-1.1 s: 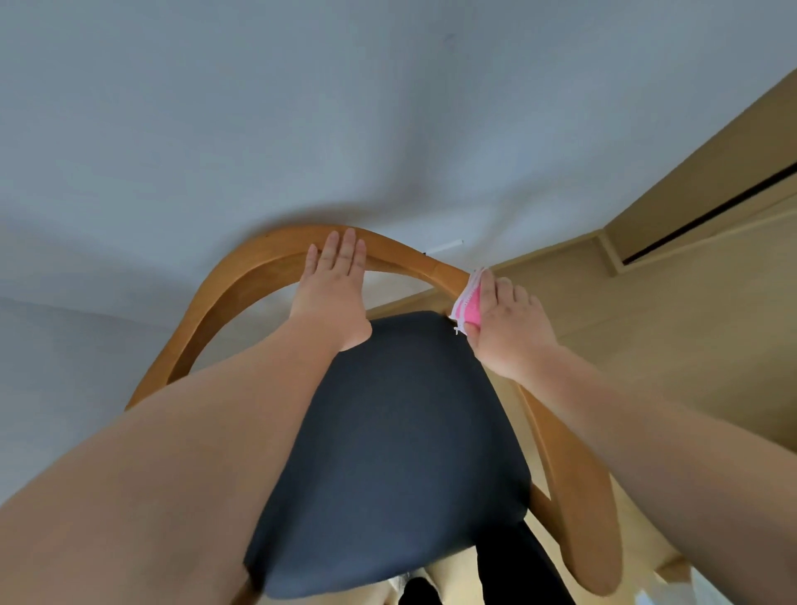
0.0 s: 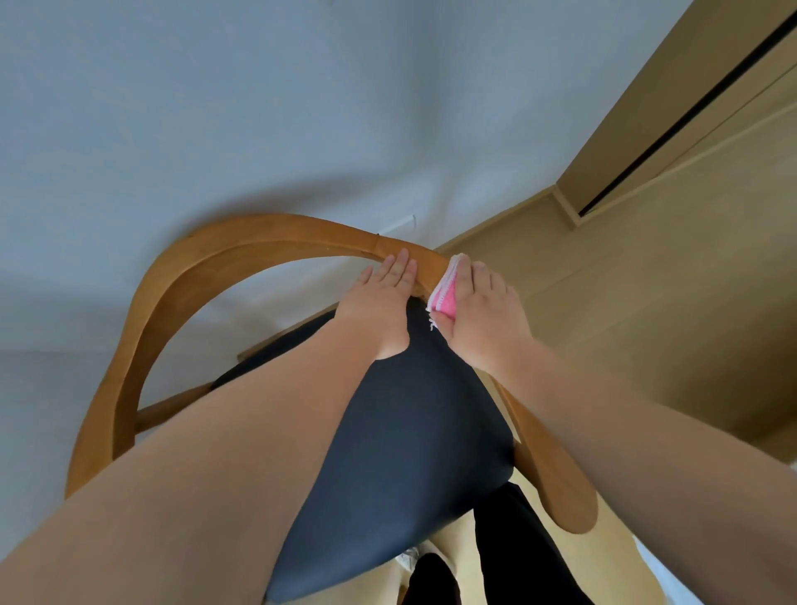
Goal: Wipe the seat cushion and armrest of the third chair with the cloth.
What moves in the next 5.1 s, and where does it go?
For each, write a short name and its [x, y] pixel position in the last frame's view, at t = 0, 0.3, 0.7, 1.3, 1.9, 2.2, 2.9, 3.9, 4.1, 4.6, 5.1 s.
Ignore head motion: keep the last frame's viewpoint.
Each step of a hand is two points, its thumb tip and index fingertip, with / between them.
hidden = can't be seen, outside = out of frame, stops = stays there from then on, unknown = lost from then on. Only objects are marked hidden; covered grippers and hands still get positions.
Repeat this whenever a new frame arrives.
folded pink cloth: [447, 293] [490, 340] [528, 411] [545, 453] [571, 513] [430, 477] [199, 352] [318, 262] [324, 265] [163, 328] [212, 290]
left hand: [391, 319]/[412, 250] [386, 315]/[412, 250] [404, 325]/[418, 257] [470, 417]/[513, 359] [368, 477]/[387, 407] [249, 529]/[242, 451] [151, 473]/[91, 439] [181, 449]/[136, 416] [183, 448]/[141, 416] [186, 444]/[153, 418] [185, 443]/[152, 418]
right hand: [436, 312]/[469, 256] [476, 367]/[523, 313] [513, 446]/[571, 401] [524, 475]/[588, 432] [584, 549]/[580, 518] [445, 503]/[434, 461] [253, 338]/[212, 350] [351, 277]/[311, 265] [360, 282]/[316, 272] [217, 335]/[162, 341] [256, 305]/[208, 300]

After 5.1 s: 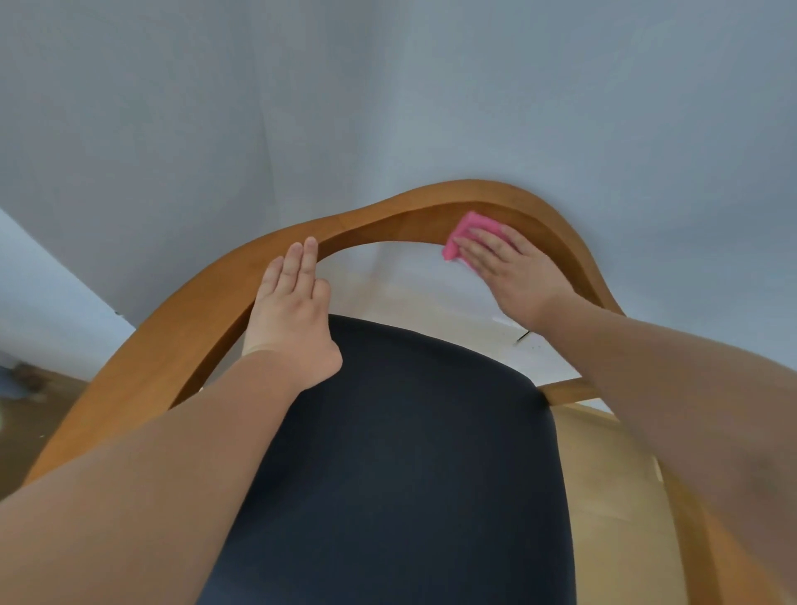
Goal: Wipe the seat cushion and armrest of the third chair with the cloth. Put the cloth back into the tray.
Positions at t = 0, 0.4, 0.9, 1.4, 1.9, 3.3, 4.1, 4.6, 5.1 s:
folded pink cloth: [471, 236] [583, 304] [538, 297] hidden hidden hidden hidden hidden hidden
left hand: [330, 324]/[323, 280] [329, 326]/[324, 277] [330, 317]/[348, 260] unknown
right hand: [486, 277]/[456, 241] [599, 357]/[573, 313] [587, 361]/[523, 306] unknown

